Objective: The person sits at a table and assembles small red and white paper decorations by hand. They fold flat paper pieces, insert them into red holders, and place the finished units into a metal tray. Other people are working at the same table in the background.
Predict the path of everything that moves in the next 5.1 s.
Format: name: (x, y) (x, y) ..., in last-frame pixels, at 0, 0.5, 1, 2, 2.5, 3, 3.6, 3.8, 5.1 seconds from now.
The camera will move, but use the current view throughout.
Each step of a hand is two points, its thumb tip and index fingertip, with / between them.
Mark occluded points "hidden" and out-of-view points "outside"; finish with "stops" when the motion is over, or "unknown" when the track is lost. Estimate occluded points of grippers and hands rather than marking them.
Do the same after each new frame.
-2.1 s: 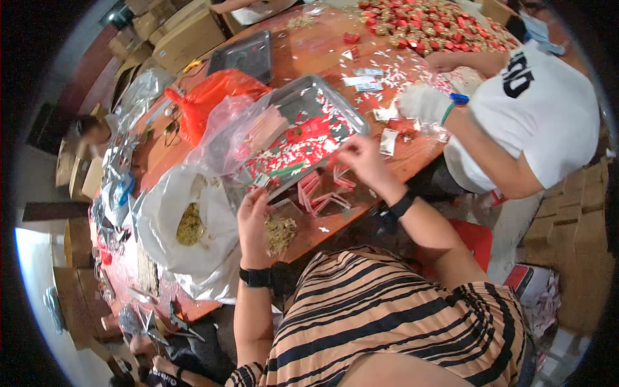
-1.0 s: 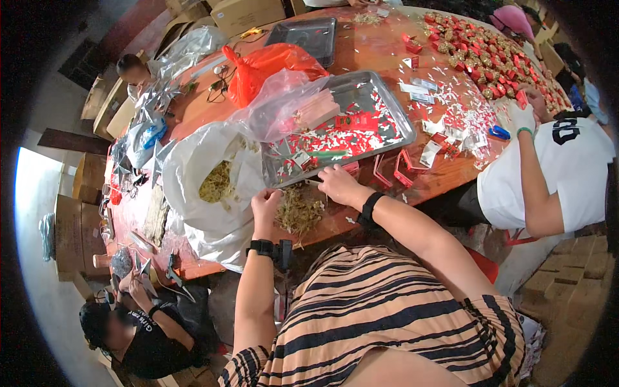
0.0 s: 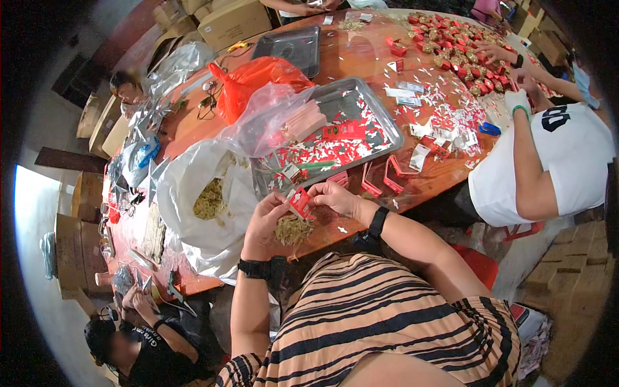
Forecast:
red and white folded paper card: (299, 202) (303, 183) (314, 178) (447, 152) (442, 156) stops
red and white folded paper card: hidden hidden hidden (353, 200) (351, 199) (351, 200) (349, 200) (349, 198) (327, 181)
left hand: (288, 203)/(288, 203) (299, 195)/(300, 197) (307, 191)/(302, 190) (278, 218)/(276, 215) (282, 214)/(278, 209) (273, 209)/(271, 212) (279, 198)/(282, 202) (279, 197)/(282, 201) (295, 187)/(299, 191)
right hand: (311, 200)/(306, 201) (314, 186)/(310, 183) (321, 186)/(322, 182) (436, 158)/(442, 155) (354, 194)/(356, 194) (354, 194)/(357, 197) (355, 196)/(356, 197) (351, 191)/(351, 189) (348, 184)/(341, 174)

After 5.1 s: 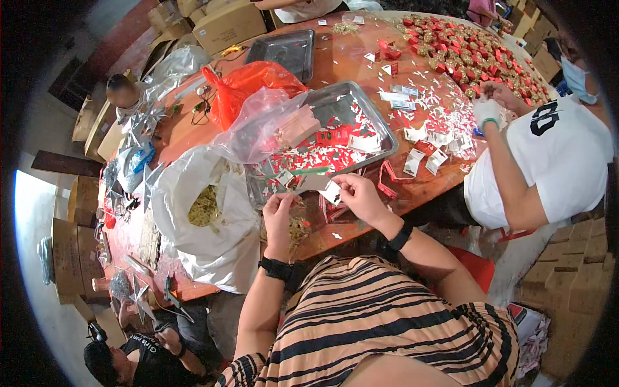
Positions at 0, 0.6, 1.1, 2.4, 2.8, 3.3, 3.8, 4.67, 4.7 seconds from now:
red and white folded paper card: (320, 188) (308, 201) (308, 201) (312, 212) (309, 212) (307, 196) (299, 198) (324, 190) (329, 192)
left hand: (289, 195)/(292, 198) (289, 194)/(291, 192) (300, 200)/(299, 189) (288, 197)/(307, 195) (299, 202)/(299, 198) (285, 191)/(300, 195) (297, 197)/(309, 204) (321, 209)/(323, 224) (322, 210)/(326, 221)
right hand: (341, 190)/(335, 180) (329, 204)/(320, 197) (329, 205)/(318, 199) (336, 210)/(332, 202) (331, 212)/(327, 206) (329, 203)/(328, 197) (328, 202)/(315, 198) (333, 192)/(336, 180) (334, 193)/(335, 184)

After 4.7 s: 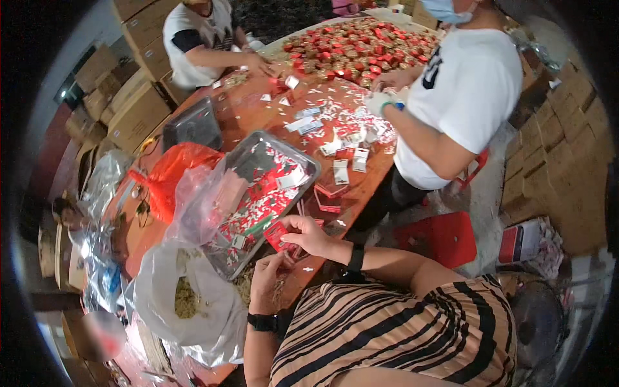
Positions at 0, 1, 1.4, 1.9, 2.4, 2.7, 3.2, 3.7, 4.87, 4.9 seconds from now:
red and white folded paper card: (280, 236) (334, 184) stops
red and white folded paper card: hidden (309, 218) (292, 213) (305, 230) (303, 230) (304, 229) (304, 230) (300, 229) (302, 242) (302, 241)
left hand: (282, 254)/(291, 262) (268, 281)/(262, 277) (266, 287)/(259, 283) (269, 283)/(263, 277) (273, 284)/(267, 276) (271, 284)/(266, 279) (269, 284)/(268, 284) (264, 283)/(262, 281) (259, 284)/(255, 283) (258, 284)/(255, 283)
right hand: (285, 235)/(282, 227) (325, 214)/(326, 210) (310, 221)/(311, 219) (318, 233)/(317, 220) (311, 248)/(305, 245) (314, 252)/(309, 249) (312, 251)/(312, 249) (312, 245)/(314, 243) (301, 235)/(311, 235) (301, 236)/(311, 235)

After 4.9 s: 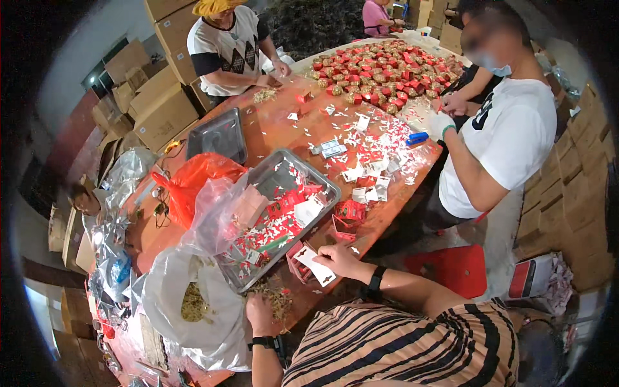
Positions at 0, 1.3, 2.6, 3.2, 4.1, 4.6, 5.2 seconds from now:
red and white folded paper card: (314, 264) (306, 273) (282, 281) (286, 275) (293, 278) (298, 272) (291, 257)
left hand: (267, 299)/(263, 298) (246, 297)/(242, 295) (250, 276)/(249, 274) (260, 268)/(263, 266) (264, 266)/(264, 268) (270, 263)/(271, 262) (277, 264)/(271, 257)
right hand: (314, 259)/(324, 259) (303, 267)/(310, 270) (277, 276)/(282, 277) (282, 270)/(285, 272) (290, 273)/(289, 273) (293, 271)/(288, 271) (289, 247)/(294, 252)

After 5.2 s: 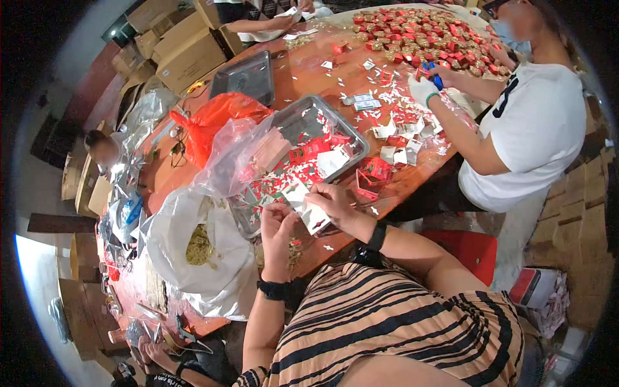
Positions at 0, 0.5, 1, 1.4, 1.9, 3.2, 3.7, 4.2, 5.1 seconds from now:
red and white folded paper card: (307, 208) (287, 213) (304, 203) (399, 109) hidden hidden hidden hidden hidden
left hand: (290, 213)/(285, 205) (286, 212)/(292, 206) (306, 211)/(310, 210) (280, 232)/(280, 231) (277, 259)/(272, 255) (272, 243)/(269, 242) (286, 229)/(282, 230) (283, 219)/(285, 220) (278, 213)/(282, 216)
right hand: (306, 196)/(311, 203) (306, 216)/(300, 208) (315, 205)/(318, 204) (391, 117)/(397, 115) (347, 206)/(346, 206) (347, 205)/(351, 205) (339, 207)/(345, 207) stops

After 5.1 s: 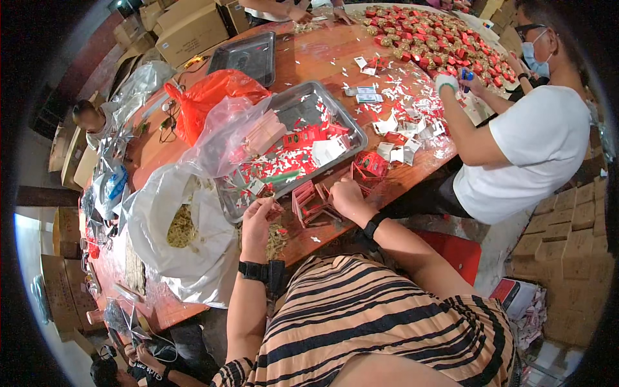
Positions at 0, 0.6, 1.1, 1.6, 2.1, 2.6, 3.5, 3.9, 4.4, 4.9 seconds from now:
red and white folded paper card: (324, 193) (311, 193) (308, 205) (299, 207) (301, 201) (307, 195) (389, 127) hidden hidden hidden
red and white folded paper card: hidden hidden hidden hidden hidden hidden (327, 198) (327, 198) (327, 190) (287, 218)
left hand: (268, 199)/(272, 202) (277, 201)/(280, 191) (280, 195)/(282, 186) (302, 208)/(300, 203) (304, 206)/(309, 206) (309, 210)/(303, 200) (274, 225)/(270, 218) (262, 229)/(257, 224) (261, 221)/(258, 218) (264, 209)/(263, 209)
right hand: (334, 197)/(336, 197) (317, 188)/(321, 188) (308, 195)/(311, 196) (303, 204)/(305, 203) (316, 208)/(299, 182) (318, 207)/(309, 198) (381, 128)/(392, 121) (334, 193)/(338, 192) (335, 185)/(340, 185) (294, 214)/(296, 213)

